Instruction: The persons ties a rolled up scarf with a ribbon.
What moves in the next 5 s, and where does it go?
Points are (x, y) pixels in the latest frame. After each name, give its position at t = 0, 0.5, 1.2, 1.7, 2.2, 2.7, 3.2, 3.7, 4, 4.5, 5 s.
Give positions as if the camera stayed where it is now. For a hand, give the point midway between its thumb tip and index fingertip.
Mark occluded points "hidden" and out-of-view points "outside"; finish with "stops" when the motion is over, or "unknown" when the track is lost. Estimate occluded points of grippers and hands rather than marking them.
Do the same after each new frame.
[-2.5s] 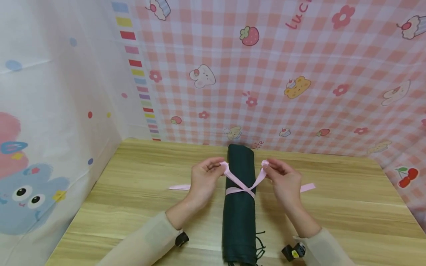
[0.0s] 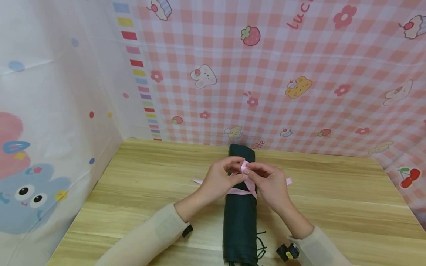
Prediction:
right hand: (243, 166) (244, 166) (245, 167) (244, 172) (244, 170) (248, 171) (248, 171) (249, 175) stops

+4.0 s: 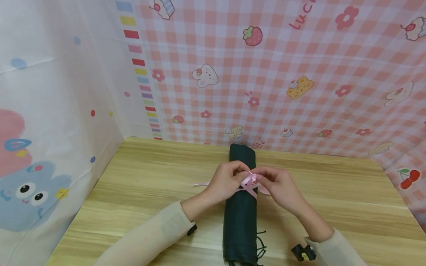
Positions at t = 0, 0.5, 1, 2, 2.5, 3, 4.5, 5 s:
left hand: (246, 171) (247, 172) (247, 172) (248, 173) (247, 174) (247, 175) (243, 177) (237, 178)
right hand: (250, 173) (249, 177) (251, 175) (250, 180) (250, 181) (254, 181) (274, 176) (280, 176)

